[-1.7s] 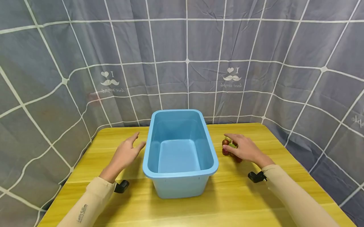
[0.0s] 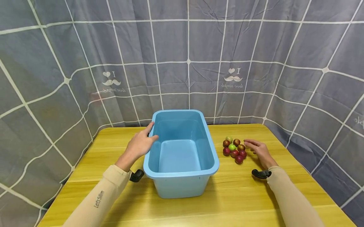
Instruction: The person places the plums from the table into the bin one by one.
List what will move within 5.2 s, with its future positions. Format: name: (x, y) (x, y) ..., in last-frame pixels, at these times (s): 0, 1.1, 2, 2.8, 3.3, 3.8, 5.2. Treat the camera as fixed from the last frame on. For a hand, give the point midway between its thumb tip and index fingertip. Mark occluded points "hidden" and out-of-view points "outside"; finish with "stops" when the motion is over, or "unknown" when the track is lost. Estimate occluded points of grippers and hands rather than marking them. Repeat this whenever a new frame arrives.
red-yellow plum: (241, 148) (241, 148) (241, 147) (240, 136) (234, 128) (226, 121) (191, 115)
right hand: (244, 142) (240, 146) (242, 142) (240, 134) (233, 127) (224, 120) (186, 114)

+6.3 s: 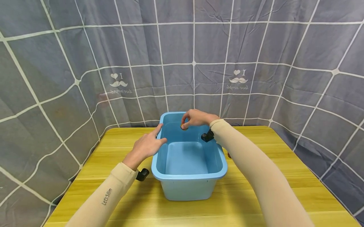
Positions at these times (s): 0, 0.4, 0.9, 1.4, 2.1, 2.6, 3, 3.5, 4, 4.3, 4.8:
red-yellow plum: (184, 126) (195, 161) stops
right hand: (180, 128) (183, 124) (195, 119) (211, 119) (229, 126) (238, 133) (241, 139) (245, 145) (247, 150) (247, 152) (246, 155)

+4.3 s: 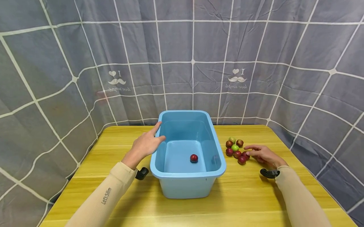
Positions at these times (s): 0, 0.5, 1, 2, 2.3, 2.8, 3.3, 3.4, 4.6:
dark red plum: (246, 156) (246, 155) (246, 154) (247, 149) (246, 146) (244, 139) (238, 131) (236, 129) (212, 118)
right hand: (245, 151) (244, 154) (244, 154) (245, 149) (244, 145) (242, 138) (237, 131) (235, 129) (209, 117)

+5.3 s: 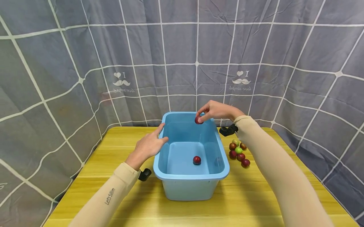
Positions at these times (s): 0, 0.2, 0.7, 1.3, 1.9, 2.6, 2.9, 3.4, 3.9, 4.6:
dark red plum: (198, 120) (195, 121) (194, 121) (197, 145) stops
right hand: (195, 120) (192, 121) (190, 121) (195, 119) (209, 120) (230, 126) (235, 131) (242, 140) (246, 150) (247, 145)

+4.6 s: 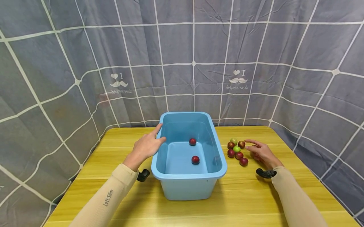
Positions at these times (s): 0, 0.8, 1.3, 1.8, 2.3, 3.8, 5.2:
red-yellow plum: (242, 144) (242, 144) (241, 144) (241, 145) (242, 144) (241, 134) (216, 118)
right hand: (244, 144) (241, 143) (240, 144) (241, 144) (241, 144) (240, 134) (217, 117)

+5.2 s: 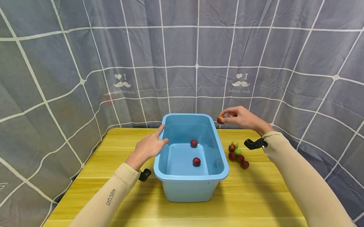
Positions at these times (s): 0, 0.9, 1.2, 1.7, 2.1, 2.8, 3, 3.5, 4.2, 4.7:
red-yellow plum: (221, 120) (197, 124) (194, 126) (191, 151) stops
right hand: (219, 119) (194, 124) (191, 126) (189, 126) (194, 125) (218, 128) (224, 130) (232, 137) (241, 149) (245, 156)

